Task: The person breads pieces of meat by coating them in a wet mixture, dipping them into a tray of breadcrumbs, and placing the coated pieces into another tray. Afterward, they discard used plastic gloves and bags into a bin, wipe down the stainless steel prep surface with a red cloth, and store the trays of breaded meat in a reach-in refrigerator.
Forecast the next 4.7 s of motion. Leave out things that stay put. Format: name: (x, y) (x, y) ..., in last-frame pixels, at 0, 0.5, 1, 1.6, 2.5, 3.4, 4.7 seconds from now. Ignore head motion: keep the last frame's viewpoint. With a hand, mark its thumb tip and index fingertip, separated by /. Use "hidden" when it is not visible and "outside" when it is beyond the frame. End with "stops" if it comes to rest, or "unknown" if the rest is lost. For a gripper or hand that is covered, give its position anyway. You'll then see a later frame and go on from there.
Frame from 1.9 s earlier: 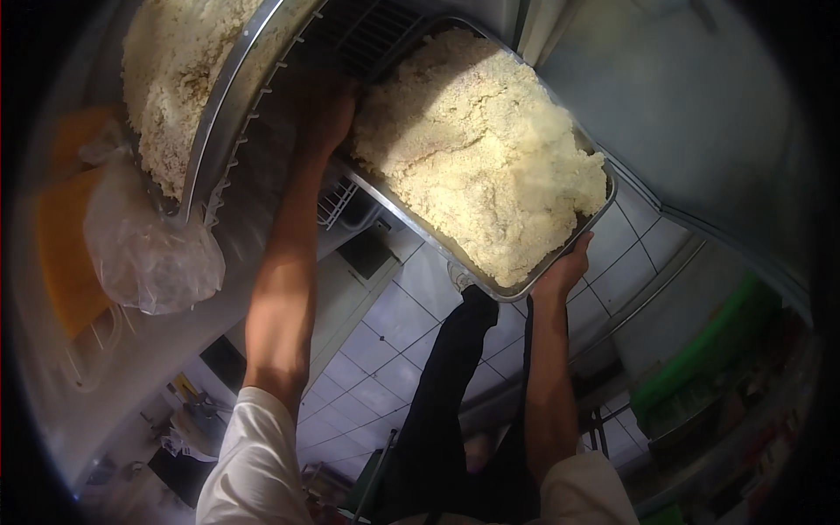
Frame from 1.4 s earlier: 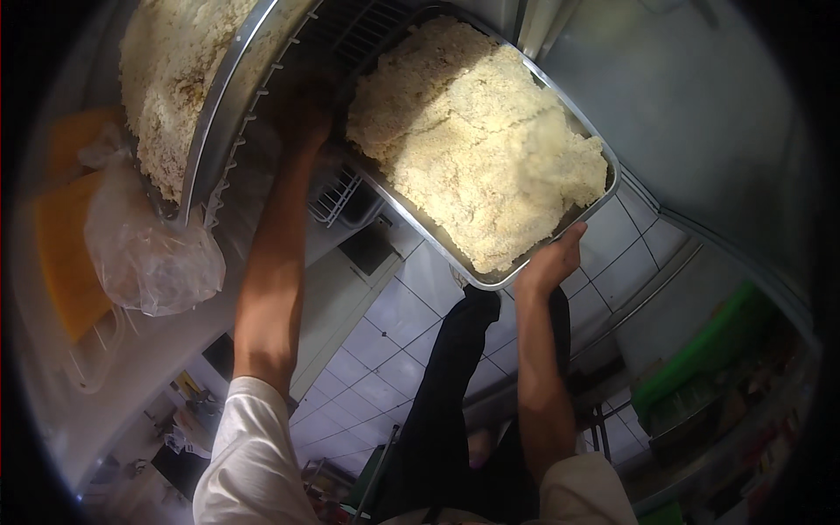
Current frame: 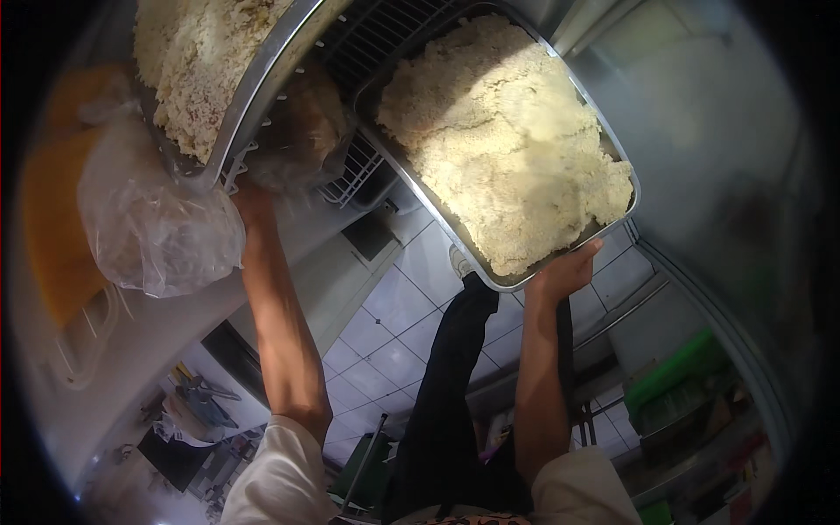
metal tray of breaded meat: (501, 147) (468, 109) (422, 68) (435, 68) (419, 87) stops
clear plastic bag of yellowish food: (299, 129) (312, 145) (312, 131) (377, 256) (397, 313) (371, 233) (300, 145)
left hand: (244, 168)/(220, 151) (244, 181)/(225, 172) (249, 159)/(240, 155) (299, 290)/(321, 293) (337, 361)/(358, 364) (303, 261)/(325, 261) (304, 148)/(281, 112)
right hand: (602, 241)/(576, 225) (547, 178)/(520, 166) (488, 75)/(462, 86) (491, 71)/(465, 87) (487, 232)/(476, 239) (442, 201)/(388, 184) (302, 130)/(316, 91)

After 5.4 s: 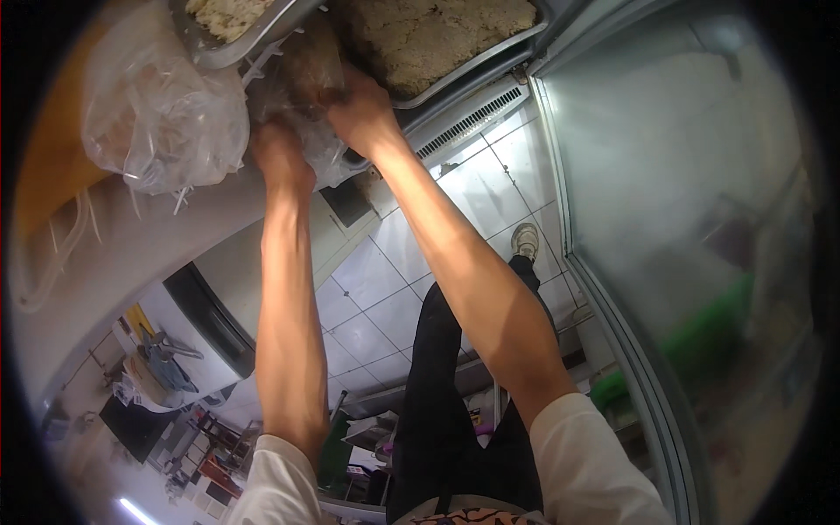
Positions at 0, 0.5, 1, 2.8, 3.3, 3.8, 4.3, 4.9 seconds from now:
clear plastic bag of yellowish food: (304, 98) (361, 192) (439, 369) hidden hidden hidden hidden hidden
left hand: (281, 110)/(287, 102) (300, 223)/(313, 197) (378, 438)/(383, 422) unknown
right hand: (322, 94)/(328, 67) (399, 184)/(409, 142) (514, 294)/(473, 288) outside outside outside outside/(645, 517) (632, 517)/(663, 444)

